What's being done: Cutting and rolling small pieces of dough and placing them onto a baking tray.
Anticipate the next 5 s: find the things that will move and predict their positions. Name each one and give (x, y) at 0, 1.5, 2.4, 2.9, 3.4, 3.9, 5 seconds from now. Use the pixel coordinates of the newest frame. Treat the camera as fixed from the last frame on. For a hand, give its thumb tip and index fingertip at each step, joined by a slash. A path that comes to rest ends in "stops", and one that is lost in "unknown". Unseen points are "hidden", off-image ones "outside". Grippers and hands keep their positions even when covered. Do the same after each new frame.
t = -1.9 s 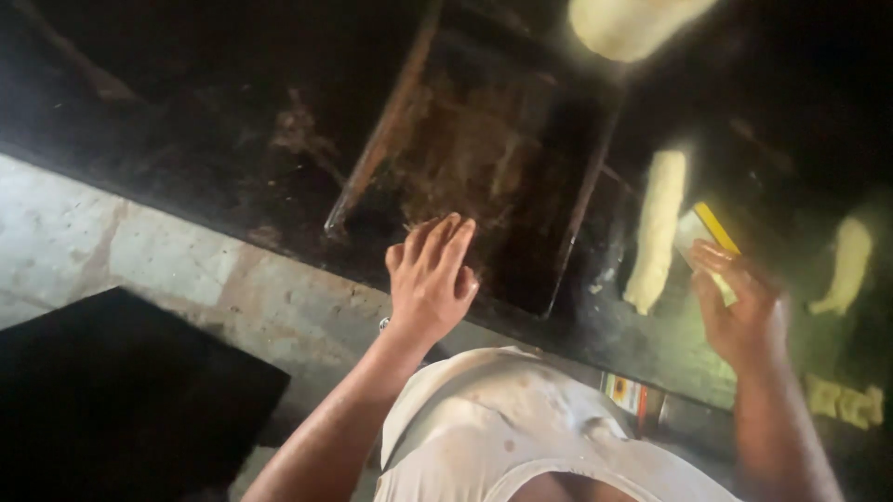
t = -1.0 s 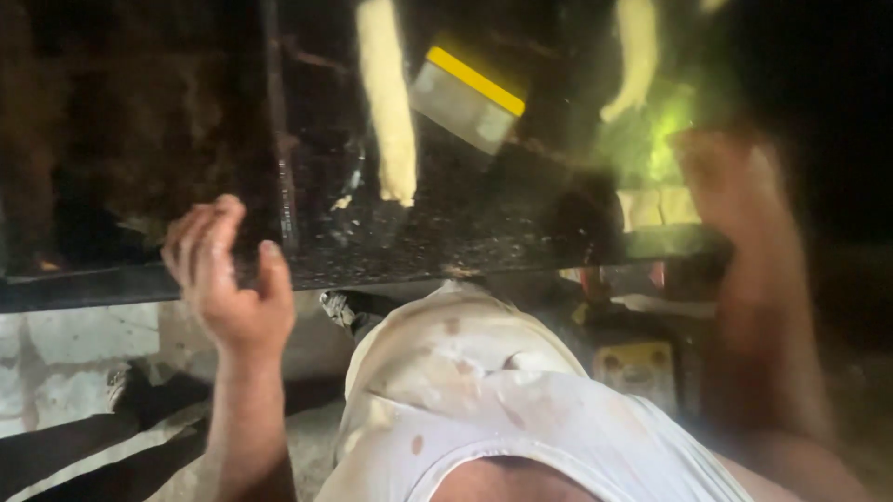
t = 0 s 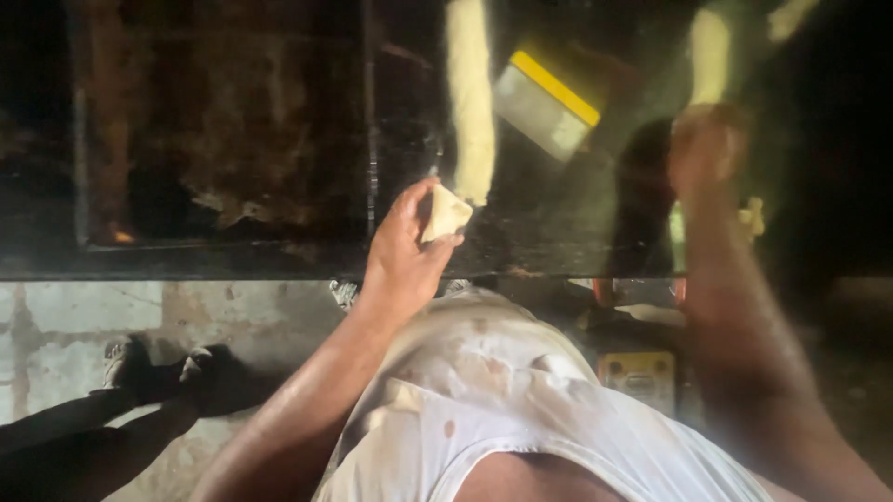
small dough piece: (445, 213) (493, 233) (531, 248) (517, 239) (533, 242) (510, 244) (474, 247)
left hand: (452, 231)/(438, 182) (488, 214)/(493, 202) (515, 254)/(501, 253) (499, 245)/(481, 248) (522, 252)/(508, 186) (503, 218)/(514, 216) (328, 205)/(312, 169)
right hand: (693, 113)/(692, 110) (512, 245)/(507, 236) (540, 244)/(536, 219) (736, 137)/(732, 140) (534, 218)/(537, 210) (520, 254)/(520, 247) (492, 254)/(493, 227)

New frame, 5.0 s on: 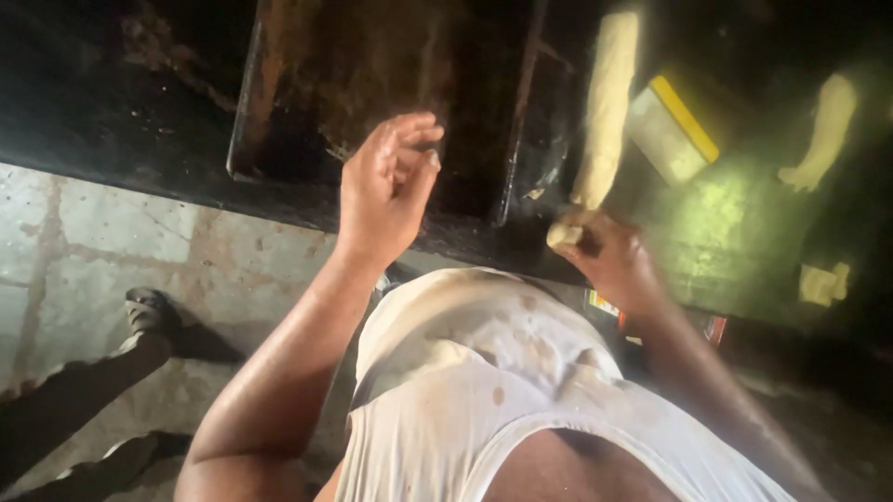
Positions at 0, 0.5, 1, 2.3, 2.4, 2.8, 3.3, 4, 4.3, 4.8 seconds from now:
small dough piece: (564, 234) (470, 201) hidden (522, 182) stops
small dough piece: (819, 284) (819, 284) (819, 284) (672, 246) (674, 238) (681, 226) (643, 223) (595, 229) (560, 188) (487, 195)
left hand: (435, 157)/(432, 118) (476, 181)/(470, 164) (473, 204)/(472, 187) (614, 226)/(622, 222) (616, 231)/(623, 218) (630, 236)/(621, 205) (599, 218)/(601, 216) (429, 145)/(404, 79) (463, 151)/(458, 114) (484, 198)/(486, 189)
right hand: (561, 247)/(568, 221) (524, 219)/(523, 204) (656, 248)/(652, 232) (613, 265)/(635, 239) (626, 252)/(638, 243) (639, 223)/(644, 209) (612, 238)/(614, 222) (591, 230)/(597, 208) (574, 201)/(584, 176) (656, 184)/(653, 172)

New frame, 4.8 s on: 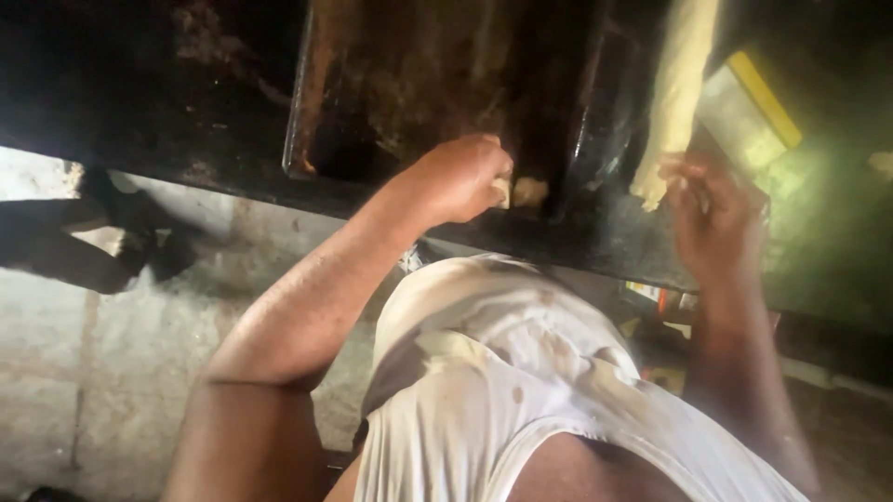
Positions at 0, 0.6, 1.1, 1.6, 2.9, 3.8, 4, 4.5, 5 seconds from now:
dough scraper with yellow handle: (748, 113) (748, 113) (748, 113) (748, 113) (748, 113) (748, 113) (748, 113) (748, 113) (757, 85)
long dough strip: (678, 95) (678, 95) (737, 148) (847, 257) (839, 224) (855, 222) (874, 229) (869, 214) (821, 224)
small dough piece: (501, 191) (519, 173) (690, 188) stops
left hand: (497, 188)/(500, 179) (491, 167)/(478, 159) (604, 206)/(620, 129) (679, 251)/(677, 226) (675, 233)/(680, 206) (671, 228)/(664, 223) (677, 220)/(683, 209) (650, 174)/(669, 140) (599, 204)/(604, 175)
right hand: (678, 176)/(675, 162) (692, 110)/(699, 87) (654, 199)/(664, 151) (844, 269)/(870, 245) (705, 253)/(715, 234) (665, 267)/(689, 231) (646, 278)/(678, 229) (646, 256)/(650, 214) (702, 135)/(766, 88)

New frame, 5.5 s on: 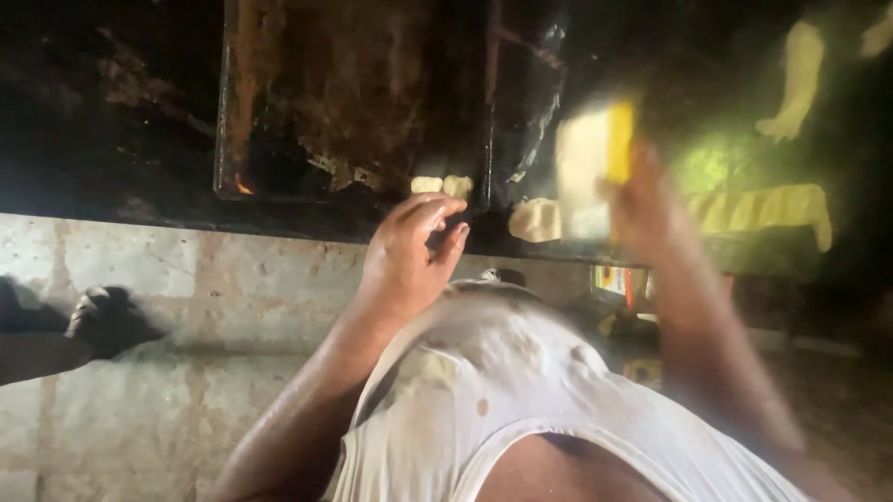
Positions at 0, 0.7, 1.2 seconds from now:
dough scraper with yellow handle: (594, 167) (660, 195) (699, 202)
left hand: (463, 227)/(459, 202) (466, 234)/(462, 213) (470, 262)/(467, 241)
right hand: (608, 174)/(647, 138) (649, 222)/(661, 211) (718, 223)/(749, 203)

